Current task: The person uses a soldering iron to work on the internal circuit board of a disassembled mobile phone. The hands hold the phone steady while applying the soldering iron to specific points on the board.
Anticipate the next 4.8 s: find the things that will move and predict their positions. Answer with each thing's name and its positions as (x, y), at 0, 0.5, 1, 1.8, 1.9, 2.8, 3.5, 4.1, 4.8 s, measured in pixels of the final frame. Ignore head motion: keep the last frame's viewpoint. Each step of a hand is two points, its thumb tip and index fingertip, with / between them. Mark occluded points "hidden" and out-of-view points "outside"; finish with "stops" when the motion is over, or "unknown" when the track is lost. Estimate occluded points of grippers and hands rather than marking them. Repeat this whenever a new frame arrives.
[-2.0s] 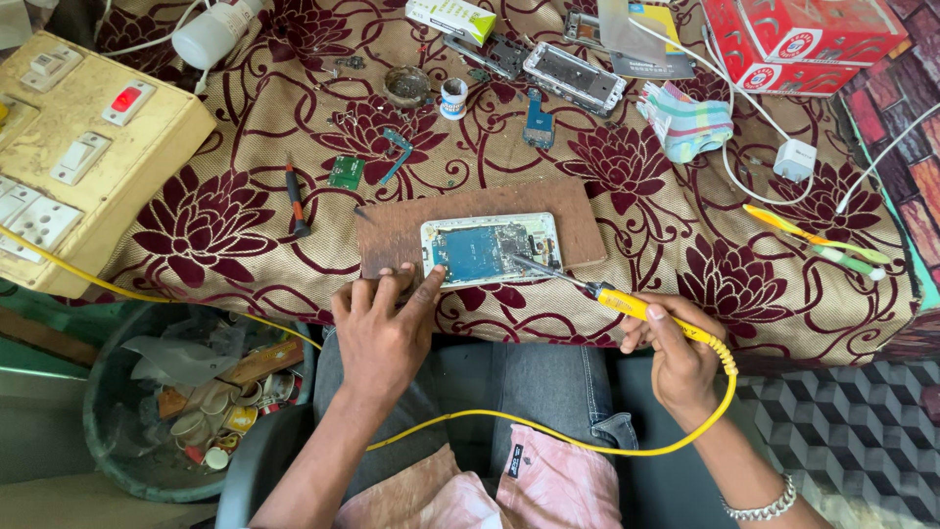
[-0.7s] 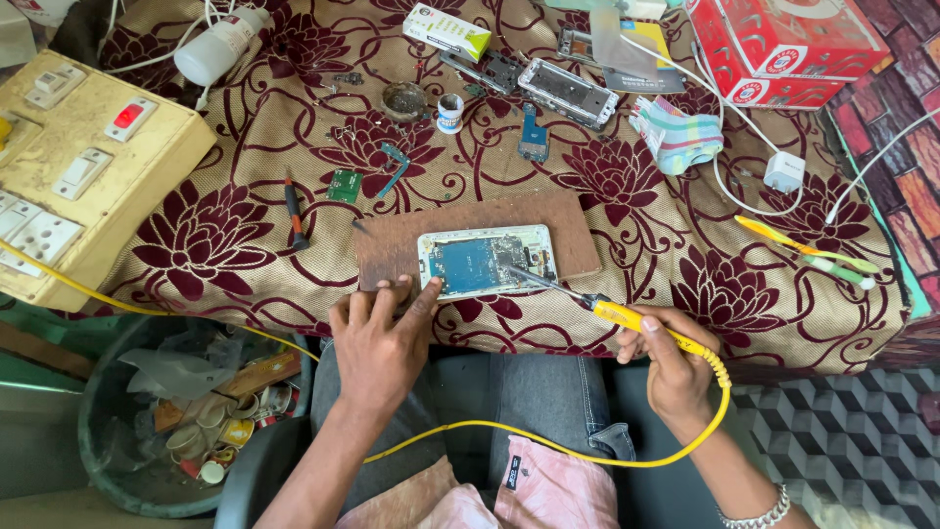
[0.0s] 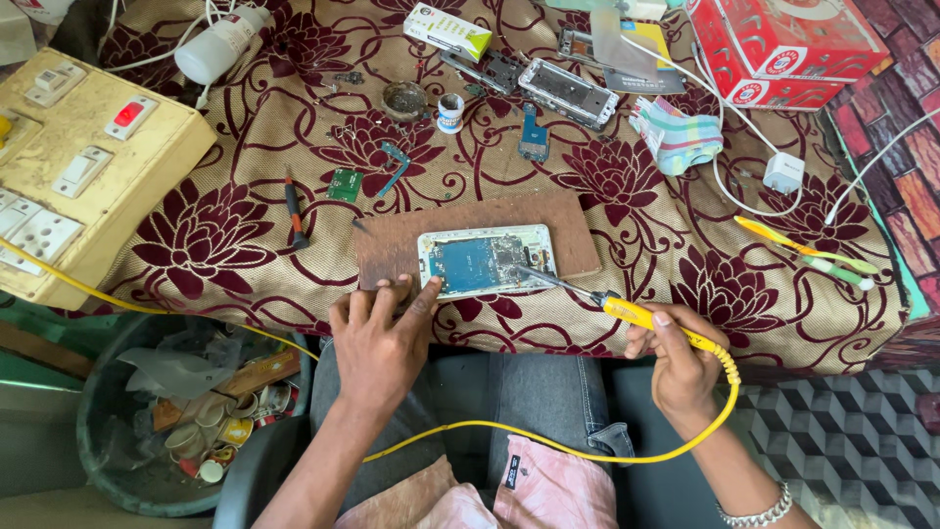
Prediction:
yellow soldering iron: (627, 310) (635, 308) (632, 308) (636, 309) (636, 307) (647, 297) (652, 295) (655, 296) (660, 296)
right hand: (663, 314)/(639, 310) (673, 311)/(650, 311) (667, 313)/(643, 311) (674, 312)/(650, 310) (675, 311)/(649, 311) (685, 297)/(665, 299) (690, 295)/(667, 302) (689, 295)/(672, 305) (693, 288)/(674, 306)

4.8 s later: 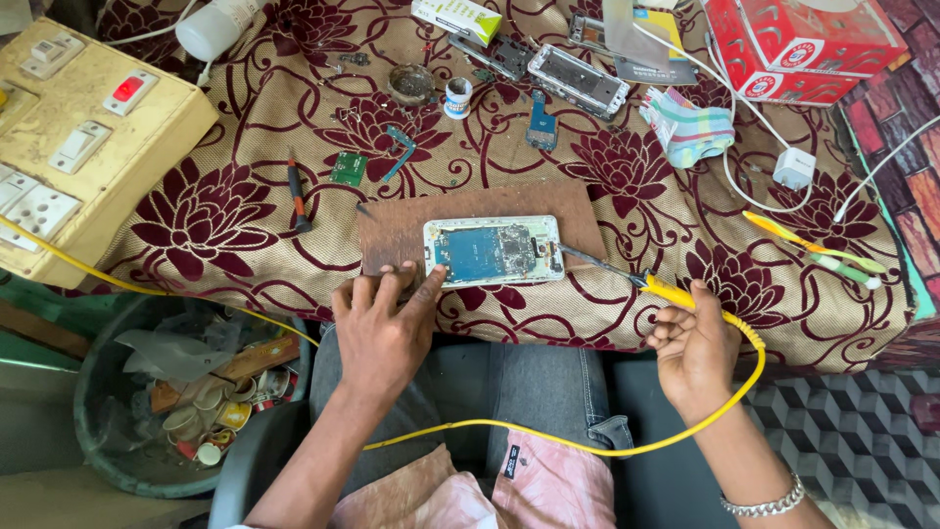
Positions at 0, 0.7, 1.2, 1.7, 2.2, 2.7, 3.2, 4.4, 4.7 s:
yellow soldering iron: (667, 291) (671, 285) (676, 289) (683, 288) (680, 289) (649, 290) (632, 296) (604, 323) (587, 330)
right hand: (700, 284)/(680, 301) (711, 279)/(702, 289) (715, 284)/(708, 288) (722, 283)/(715, 292) (717, 284)/(710, 293) (692, 288)/(671, 293) (667, 298)/(656, 296) (620, 340)/(631, 329) (598, 361)/(608, 338)

